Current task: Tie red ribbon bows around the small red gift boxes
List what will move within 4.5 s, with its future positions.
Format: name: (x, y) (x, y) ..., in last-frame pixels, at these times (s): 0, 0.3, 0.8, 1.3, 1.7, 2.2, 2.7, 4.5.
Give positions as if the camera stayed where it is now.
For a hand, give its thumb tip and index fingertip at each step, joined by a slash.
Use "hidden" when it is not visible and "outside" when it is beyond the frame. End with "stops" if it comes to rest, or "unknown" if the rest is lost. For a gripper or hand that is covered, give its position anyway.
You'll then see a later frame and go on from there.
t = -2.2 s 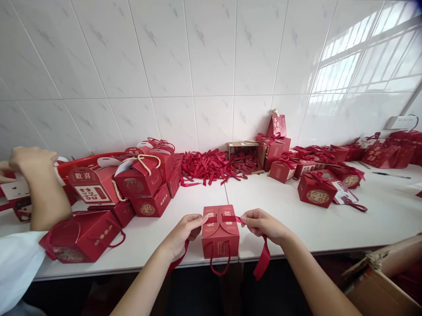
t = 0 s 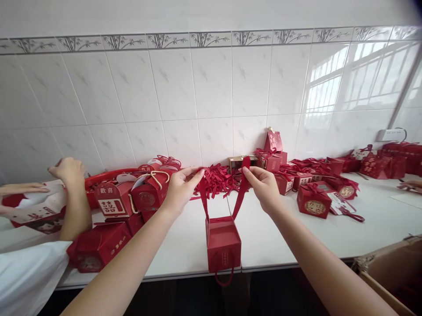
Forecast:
small red gift box with cord handle: (223, 245) (223, 245) (223, 245) (228, 241) (231, 238) stops
red satin ribbon: (235, 213) (234, 210) (235, 211) (239, 210) (243, 210) (238, 198) (230, 192) (233, 213)
left hand: (207, 170)/(207, 167) (200, 163)/(203, 164) (199, 164)/(199, 165) (200, 162)/(201, 165) (216, 166)/(216, 173) (230, 178)/(228, 183) (223, 179)/(226, 183) unknown
right hand: (243, 169)/(241, 173) (247, 165)/(245, 176) (248, 161)/(246, 172) (253, 156)/(249, 164) (242, 161)/(245, 164) (231, 171)/(226, 175) (236, 182)/(225, 184) (240, 205)/(246, 221)

